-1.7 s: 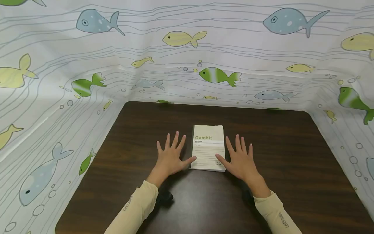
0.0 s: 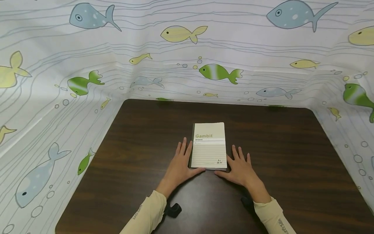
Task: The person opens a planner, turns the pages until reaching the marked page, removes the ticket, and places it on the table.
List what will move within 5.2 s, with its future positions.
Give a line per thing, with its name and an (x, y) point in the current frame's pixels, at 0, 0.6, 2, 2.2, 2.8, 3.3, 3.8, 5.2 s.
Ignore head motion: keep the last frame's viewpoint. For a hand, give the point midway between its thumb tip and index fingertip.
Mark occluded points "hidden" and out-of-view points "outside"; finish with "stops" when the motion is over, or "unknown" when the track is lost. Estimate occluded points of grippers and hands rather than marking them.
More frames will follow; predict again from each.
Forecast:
cream Gambit notebook planner: (209, 146) (208, 144) (198, 143) (196, 143) (194, 144) stops
left hand: (195, 156) (186, 148) (193, 157) (190, 154) (162, 148) (197, 159) (191, 156) (184, 153)
right hand: (217, 162) (217, 161) (211, 158) (208, 159) (212, 155) (213, 156) (212, 154) (215, 149)

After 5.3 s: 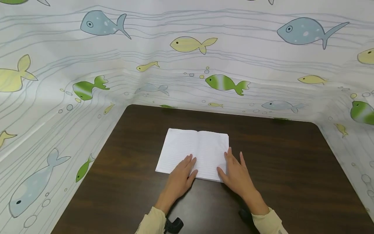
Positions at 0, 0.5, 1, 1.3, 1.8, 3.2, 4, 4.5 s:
left hand: (193, 165) (193, 167) (188, 164) (185, 162) (185, 162) (189, 166) (193, 170) (187, 163)
right hand: (221, 160) (209, 166) (216, 161) (201, 155) (187, 176) (206, 152) (213, 153) (221, 153)

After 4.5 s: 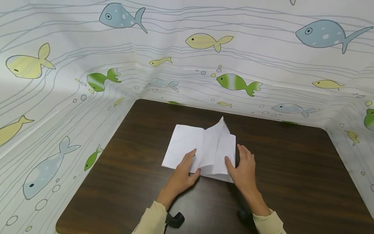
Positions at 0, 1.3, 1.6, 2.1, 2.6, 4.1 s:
pale yellow paper ticket: (218, 146) (218, 146) (218, 146) (218, 146) (214, 151) (251, 158)
left hand: (195, 160) (199, 166) (193, 161) (179, 154) (199, 166) (202, 170)
right hand: (230, 152) (213, 165) (219, 157) (202, 148) (198, 165) (263, 146)

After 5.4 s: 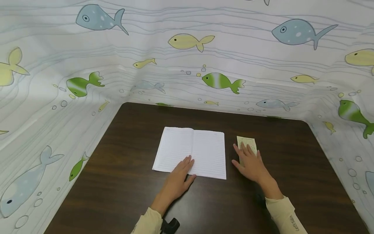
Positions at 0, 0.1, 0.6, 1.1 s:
left hand: (192, 170) (192, 170) (159, 151) (170, 143)
right hand: (231, 155) (222, 160) (207, 173) (206, 173)

